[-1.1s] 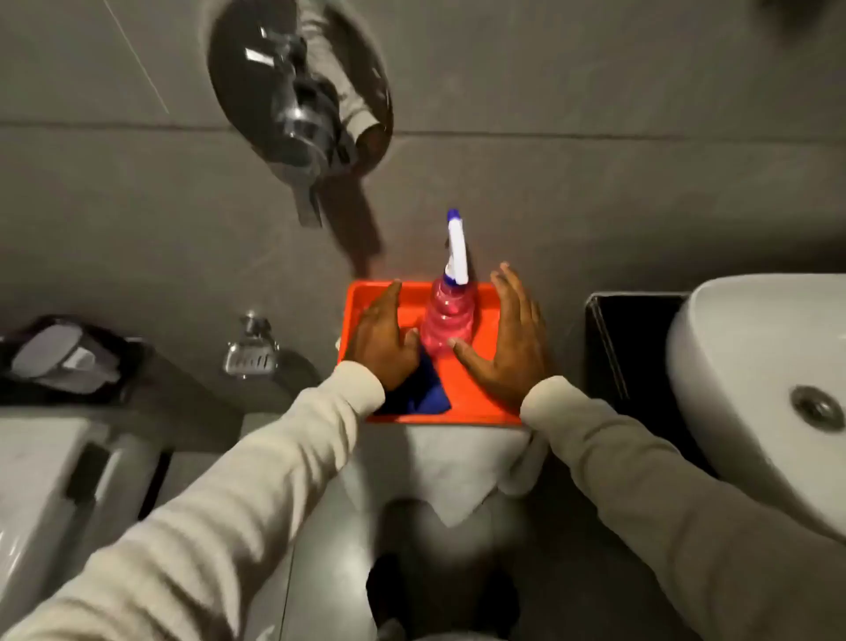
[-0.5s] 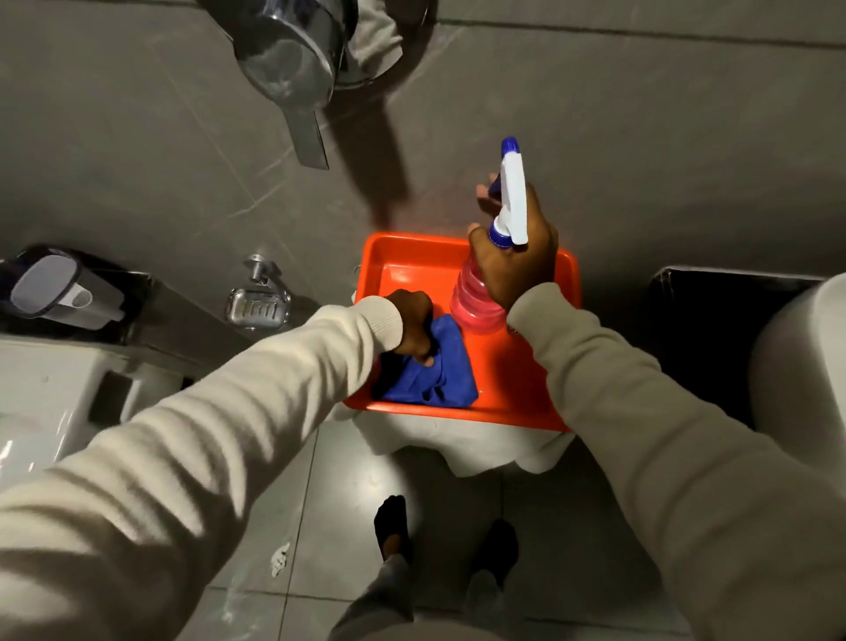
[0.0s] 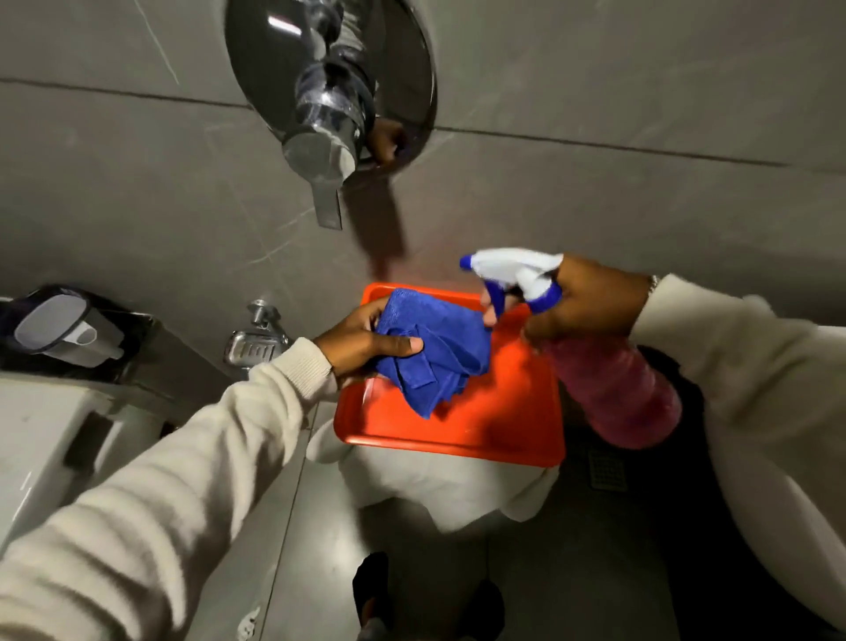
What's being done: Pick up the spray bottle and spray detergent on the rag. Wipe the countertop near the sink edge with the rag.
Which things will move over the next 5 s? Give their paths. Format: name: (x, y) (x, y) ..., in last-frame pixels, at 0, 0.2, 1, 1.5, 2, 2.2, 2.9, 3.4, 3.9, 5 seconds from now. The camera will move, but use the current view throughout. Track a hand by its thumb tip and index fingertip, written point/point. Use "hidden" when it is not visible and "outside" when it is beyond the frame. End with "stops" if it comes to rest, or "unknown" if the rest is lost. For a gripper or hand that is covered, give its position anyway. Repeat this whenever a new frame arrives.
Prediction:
pink spray bottle with white and blue trigger: (586, 354) (611, 422) (614, 449) (526, 326) (498, 326) stops
blue rag: (434, 349) (437, 370) (443, 409) (415, 407) (417, 425) (485, 459) outside outside outside outside
left hand: (418, 348)/(428, 316) (422, 365)/(430, 328) (429, 398)/(437, 350) (399, 401)/(404, 355) (405, 420)/(409, 371) (461, 441)/(471, 396) outside outside outside outside
right hand: (529, 337)/(470, 265) (524, 402)/(478, 341) (515, 437)/(510, 382) (514, 295)/(508, 255) (479, 300)/(509, 262) (548, 381)/(543, 366) outside outside/(794, 624) outside outside

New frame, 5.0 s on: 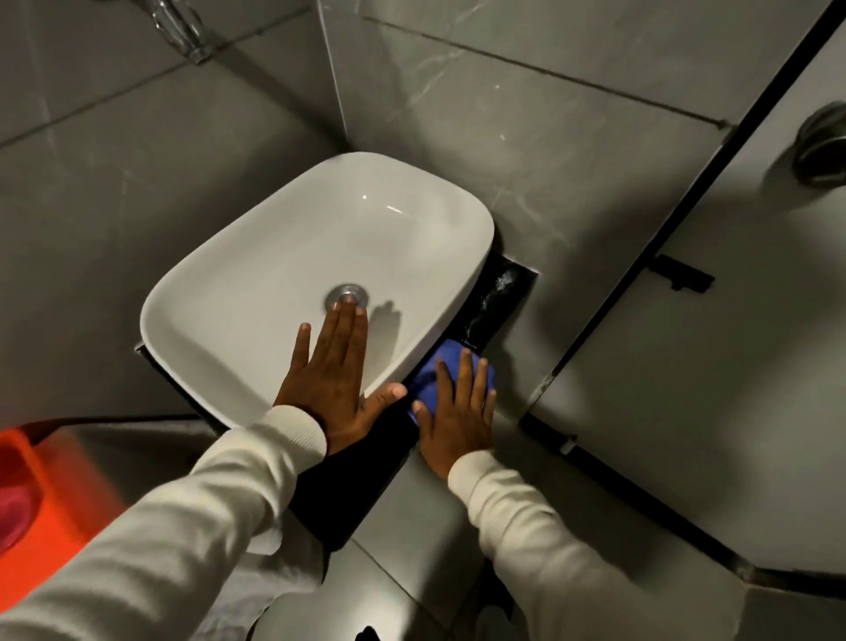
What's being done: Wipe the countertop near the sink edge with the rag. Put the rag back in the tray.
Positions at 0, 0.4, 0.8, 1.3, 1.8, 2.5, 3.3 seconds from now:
blue rag: (451, 377) (478, 334) (500, 301) (516, 284) (511, 277) (379, 335) outside
left hand: (397, 384)/(358, 307) (445, 339)/(394, 276) (477, 291)/(414, 245) (471, 282)/(403, 244) (472, 283)/(400, 243) (301, 346)/(361, 323) outside
right hand: (420, 400)/(443, 361) (449, 365)/(462, 328) (460, 334)/(464, 301) (486, 309)/(498, 272) (491, 302)/(496, 267) (383, 364)/(380, 300) outside

